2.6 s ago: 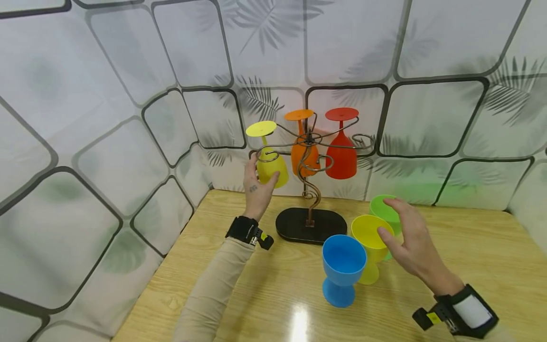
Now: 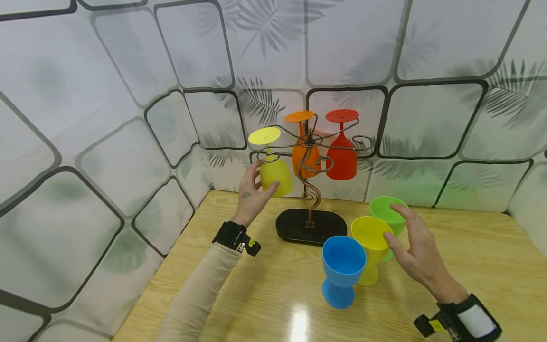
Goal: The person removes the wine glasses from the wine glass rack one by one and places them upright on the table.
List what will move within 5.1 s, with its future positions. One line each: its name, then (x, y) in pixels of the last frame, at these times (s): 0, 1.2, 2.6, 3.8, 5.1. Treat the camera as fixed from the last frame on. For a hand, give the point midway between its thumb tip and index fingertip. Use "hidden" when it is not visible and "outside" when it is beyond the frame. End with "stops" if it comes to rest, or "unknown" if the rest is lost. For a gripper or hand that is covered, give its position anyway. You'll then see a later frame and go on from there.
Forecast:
yellow plastic wine glass: (273, 169) (261, 187) (313, 210) (347, 221) (364, 228)
left hand: (272, 171) (256, 187) (305, 206) (335, 214) (337, 218)
right hand: (388, 218) (387, 217) (348, 236) (347, 252) (352, 256)

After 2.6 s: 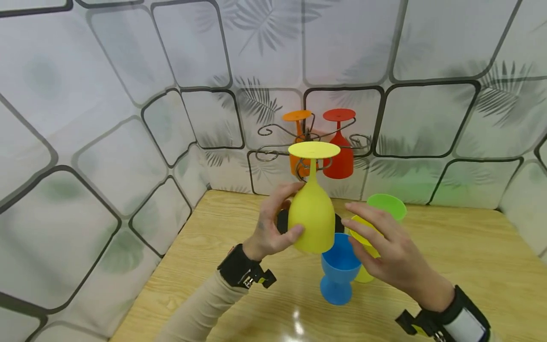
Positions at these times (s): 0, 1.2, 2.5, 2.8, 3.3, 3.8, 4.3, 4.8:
yellow plastic wine glass: (312, 207) (345, 217) (362, 224) (368, 228) (375, 236) (377, 239) (381, 242) (383, 248)
left hand: (304, 204) (334, 211) (335, 215) (336, 214) (339, 217) (345, 222) (354, 228) (359, 233)
right hand: (346, 232) (346, 248) (351, 252) (354, 252) (364, 246) (381, 237) (385, 236) (387, 239)

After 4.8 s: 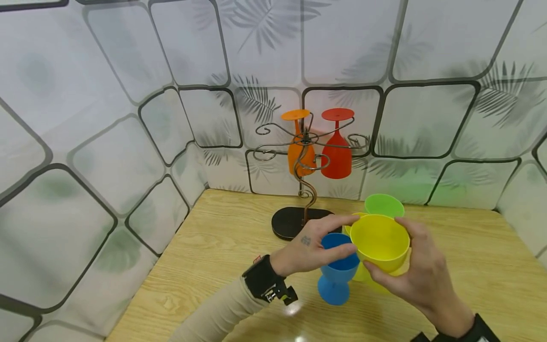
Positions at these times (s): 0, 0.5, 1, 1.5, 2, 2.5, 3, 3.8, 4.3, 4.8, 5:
yellow plastic wine glass: (379, 249) (374, 256) (367, 262) (362, 263) (360, 266) stops
blue plastic wine glass: (338, 267) (331, 265) (326, 263) (324, 261) (322, 262) stops
left hand: (355, 234) (357, 241) (353, 246) (351, 250) (350, 252) (348, 250) (348, 251) (344, 237) (335, 190) (334, 166) (331, 164)
right hand: (384, 240) (378, 246) (370, 253) (364, 254) (361, 258) (360, 258) (359, 258) (370, 228) (371, 192) (361, 165) (357, 165)

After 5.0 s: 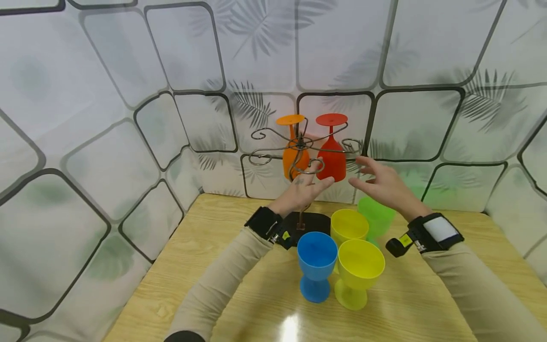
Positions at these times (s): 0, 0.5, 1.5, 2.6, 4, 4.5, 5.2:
red plastic wine glass: (332, 156) (333, 154) (340, 157) (333, 161) (335, 157) (342, 157) (350, 162)
right hand: (351, 168) (342, 158) (346, 161) (338, 160) (338, 158) (345, 160) (357, 162)

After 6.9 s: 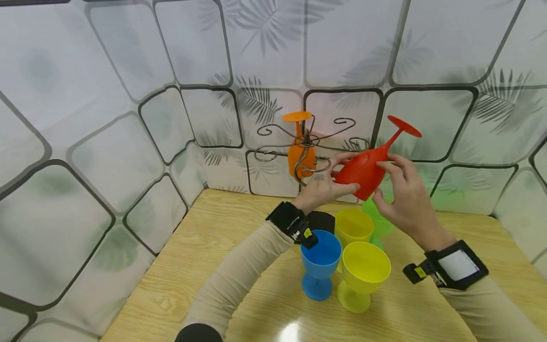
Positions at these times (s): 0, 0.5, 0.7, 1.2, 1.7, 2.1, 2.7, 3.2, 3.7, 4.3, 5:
red plastic wine glass: (368, 168) (366, 172) (368, 174) (374, 180) (390, 187) (400, 196) (401, 208) (400, 221) (398, 234) (392, 244) (389, 249)
left hand: (358, 171) (354, 171) (354, 172) (355, 177) (357, 178) (360, 179) (368, 187) (374, 200) (379, 210) (381, 220) (381, 226)
right hand: (379, 177) (371, 183) (369, 185) (369, 191) (382, 193) (396, 198) (407, 204) (403, 216) (401, 232) (395, 243) (390, 248)

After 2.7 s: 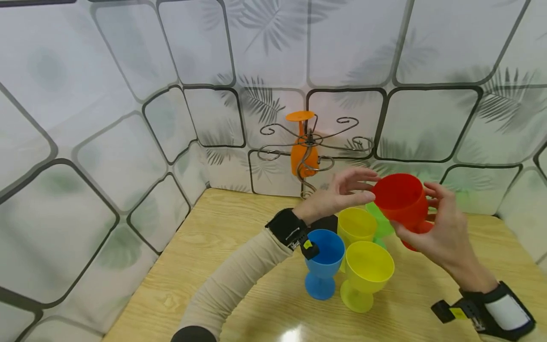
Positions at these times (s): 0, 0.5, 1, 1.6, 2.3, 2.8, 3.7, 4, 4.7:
red plastic wine glass: (404, 208) (403, 221) (401, 234) (395, 244) (392, 249) stops
left hand: (371, 187) (378, 200) (382, 210) (385, 220) (384, 226) (382, 222) (318, 195) (301, 182) (286, 157)
right hand: (410, 204) (406, 216) (404, 232) (398, 243) (393, 248) (393, 248) (409, 224) (401, 209) (372, 180)

